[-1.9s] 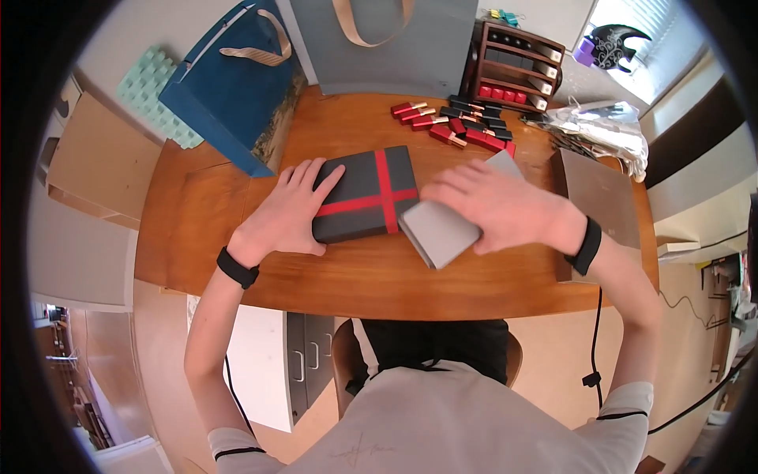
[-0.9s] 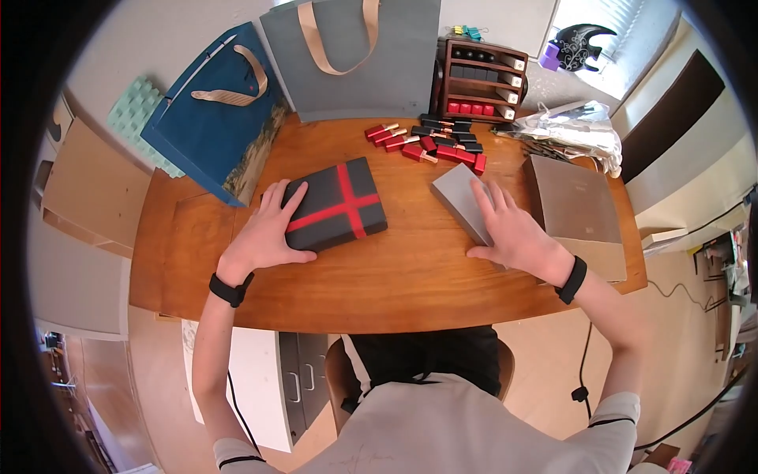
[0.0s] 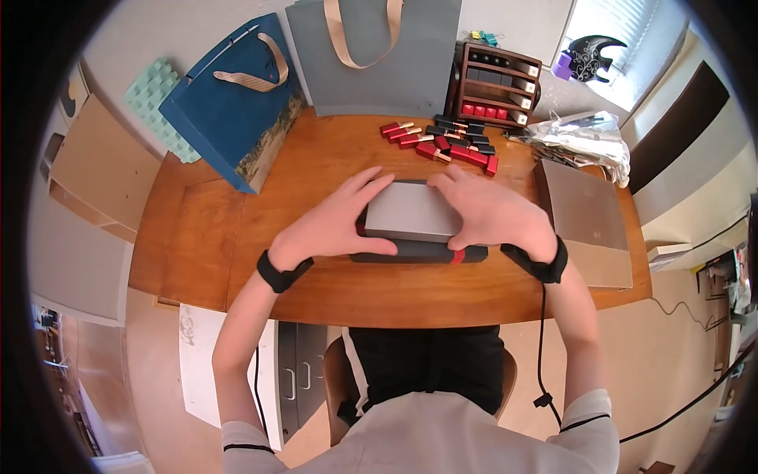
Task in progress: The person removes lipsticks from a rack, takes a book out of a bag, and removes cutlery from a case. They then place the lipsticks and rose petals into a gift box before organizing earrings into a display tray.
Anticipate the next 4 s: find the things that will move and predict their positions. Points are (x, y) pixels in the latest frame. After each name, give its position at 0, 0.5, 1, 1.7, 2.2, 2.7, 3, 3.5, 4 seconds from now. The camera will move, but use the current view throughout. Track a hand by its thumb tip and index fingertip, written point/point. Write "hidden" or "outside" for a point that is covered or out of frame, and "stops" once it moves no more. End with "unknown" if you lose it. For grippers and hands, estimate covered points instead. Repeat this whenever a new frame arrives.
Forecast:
silver cutlery case: (420, 213) (412, 211) (413, 223) (436, 238) (438, 231) (438, 227) (438, 228) (438, 227) hidden
left hand: (390, 251)/(387, 174) (375, 237)/(373, 186) (373, 242)/(376, 210) (395, 263)/(384, 178) (408, 277)/(409, 196) (414, 257)/(414, 196) (415, 255)/(426, 205) (418, 258)/(426, 212) unknown
right hand: (458, 241)/(439, 191) (454, 263)/(444, 180) (466, 264)/(448, 187) (482, 178)/(497, 172) (462, 233)/(460, 217) (451, 247)/(455, 235) (450, 244)/(452, 230) (439, 243)/(444, 236) (456, 252)/(459, 250)

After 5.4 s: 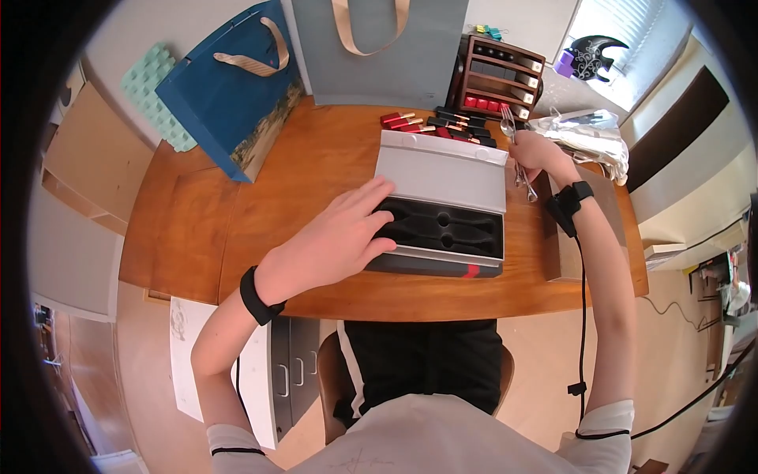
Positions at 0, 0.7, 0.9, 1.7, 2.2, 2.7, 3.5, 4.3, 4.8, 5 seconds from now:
silver cutlery case: (439, 217) (436, 216) (436, 216) (429, 216) (438, 227) (372, 173) (312, 147) stops
black gift box lid with red ribbon: (432, 265) (432, 265) (432, 265) (432, 265) (432, 265) (431, 228) (429, 229) (442, 235) (443, 242) (447, 240)
black gift box base with petals and earring tray: hidden hidden hidden hidden hidden (429, 234) (428, 235) (440, 241) stops
left hand: (390, 248)/(384, 218) (388, 258)/(385, 217) (386, 254)/(388, 197) (385, 254)/(371, 154) (405, 271)/(413, 177) (339, 211)/(330, 140) (358, 196)/(344, 139) (396, 284)/(425, 199) (397, 292)/(424, 205) (398, 291)/(424, 203)
right hand: (509, 145)/(516, 154) (505, 150)/(516, 158) (505, 143)/(518, 154) (490, 252)/(495, 234) (470, 274)/(476, 255) (467, 290)/(457, 216) (471, 283)/(453, 204) (486, 286)/(469, 198) (488, 293)/(468, 202) (495, 294)/(471, 200)

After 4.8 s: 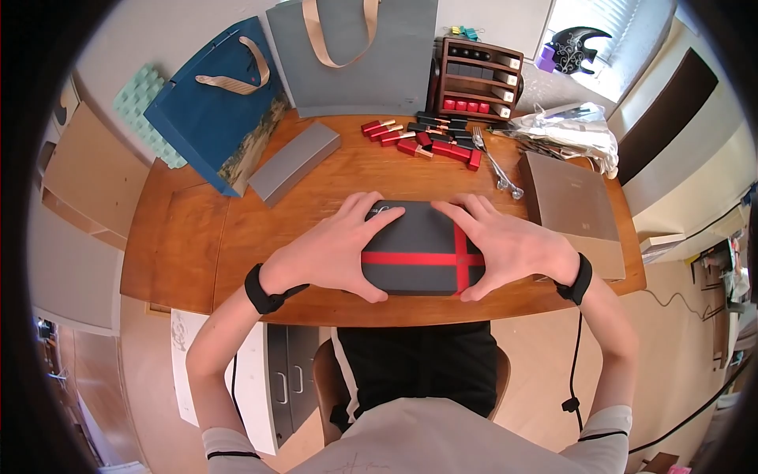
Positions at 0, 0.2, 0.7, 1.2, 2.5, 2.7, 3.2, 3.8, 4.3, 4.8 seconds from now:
black gift box lid with red ribbon: (420, 246) (424, 245) (429, 205) (422, 179) (418, 175) stops
silver spoon and fork: (495, 165) (495, 165) (495, 165) (495, 165) (495, 165) (495, 165) (495, 165) (494, 155) (491, 145) (490, 147)
left hand: (376, 298)/(400, 211) (376, 297)/(398, 209) (370, 254)/(408, 171) (368, 191)/(377, 152) (384, 222)/(381, 215) (386, 222)/(381, 216) (396, 218)/(374, 212) (397, 222)/(374, 195) (396, 222)/(379, 198) (397, 219)/(388, 208)
right hand: (467, 297)/(444, 206) (473, 297)/(446, 204) (467, 213)/(477, 144) (458, 204)/(480, 175) (531, 239)/(555, 184) (538, 234)/(564, 187) (548, 222)/(564, 191) (498, 164)/(504, 163) (497, 150)/(500, 148) (498, 147)/(500, 143)

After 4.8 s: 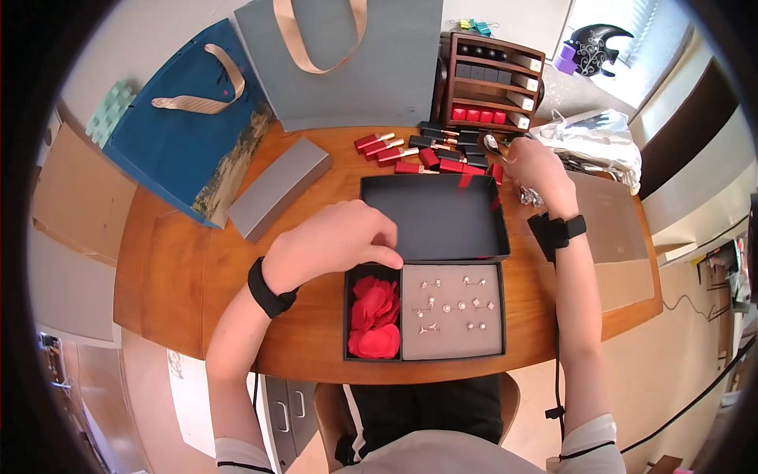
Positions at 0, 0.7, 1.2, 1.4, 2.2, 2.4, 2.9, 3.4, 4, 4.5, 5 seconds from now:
small stud earring: (424, 283) (424, 283) (421, 286) (421, 287) (418, 285) (418, 284) (417, 282) (420, 285) (419, 283) (447, 214) (426, 224)
right hand: (516, 164)/(517, 159) (467, 222)/(457, 218) (434, 289)/(429, 283) (434, 286)/(430, 281) (431, 281)/(427, 281) (429, 277)/(432, 280) (430, 280)/(426, 282) (433, 283)/(435, 282) (434, 295)/(438, 288) (455, 225)/(460, 216) (477, 288)/(472, 262)

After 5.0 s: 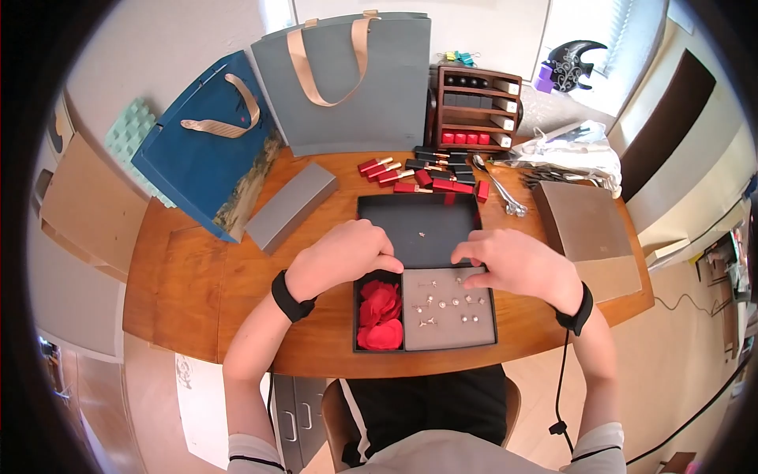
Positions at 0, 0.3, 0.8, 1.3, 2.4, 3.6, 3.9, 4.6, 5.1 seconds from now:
small stud earring: (430, 299) (430, 299) (433, 307) (435, 308) (399, 228) (394, 245) stops
small stud earring: (434, 283) (434, 283) (434, 283) (434, 283) (434, 283) (441, 289) (439, 281) (408, 227) (405, 213)
small stud earring: (481, 301) (481, 301) (481, 301) (481, 301) (481, 301) (476, 250) (462, 234) (450, 236) (450, 236)
left hand: (400, 270)/(381, 263) (414, 286)/(411, 268) (429, 326)/(425, 315) (428, 320)/(424, 317) (393, 230)/(394, 226) (424, 293)/(422, 293) (418, 286)/(420, 286) (403, 232)/(400, 229) (412, 261)/(420, 253)
right hand: (467, 284)/(461, 262) (474, 291)/(466, 272) (478, 284)/(475, 280) (477, 286)/(478, 277) (477, 283)/(478, 275) (480, 250)/(485, 243) (466, 234)/(472, 229) (461, 259)/(459, 251) (468, 285)/(464, 278)

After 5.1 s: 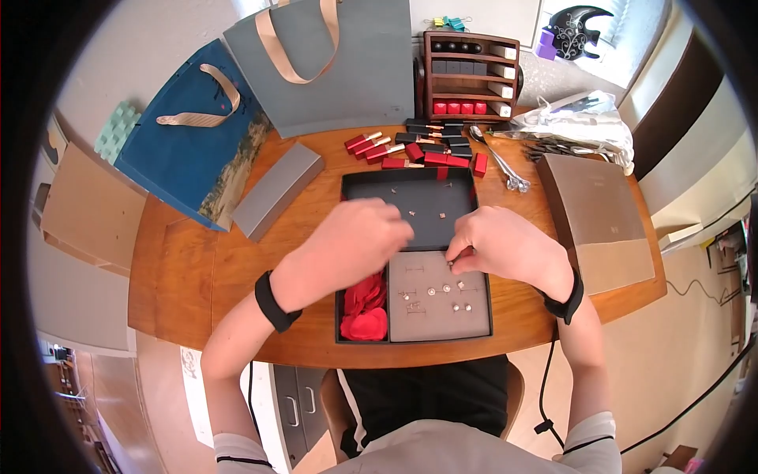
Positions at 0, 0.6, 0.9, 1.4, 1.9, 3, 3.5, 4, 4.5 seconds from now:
small stud earring: (450, 263) (448, 256) (454, 216) (449, 186) (449, 186) (449, 186) (449, 186) (449, 186) hidden
small stud earring: (415, 307) (414, 304) (415, 302) (376, 215) (390, 208) (390, 208) (390, 208) (390, 208) hidden
small stud earring: (406, 296) (406, 296) (406, 296) (406, 296) (402, 298) (390, 215) (365, 207) (365, 207) hidden
small stud earring: (461, 284) (461, 284) (461, 284) (462, 286) (462, 288) (440, 221) stops
small stud earring: (447, 288) (447, 288) (447, 288) (447, 288) (447, 288) (445, 290) (446, 286) (454, 261) (453, 228)
small stud earring: (431, 292) (431, 292) (431, 292) (431, 292) (431, 292) (431, 292) (435, 288) (440, 282) (409, 234)
left hand: (396, 245)/(405, 236) (399, 310)/(400, 307) (404, 311)/(398, 306) (370, 220)/(370, 215) (398, 306)/(395, 296) (390, 223)/(384, 213) (422, 298)/(426, 290) (428, 297)/(424, 289) (405, 243)/(396, 236)
right hand: (461, 270)/(456, 262) (458, 273)/(458, 262) (458, 219)/(462, 210) (471, 299)/(471, 286) (468, 297)/(474, 290) (451, 295)/(457, 288) (451, 298)/(462, 289) (459, 267)/(467, 260) (467, 237)/(474, 225)

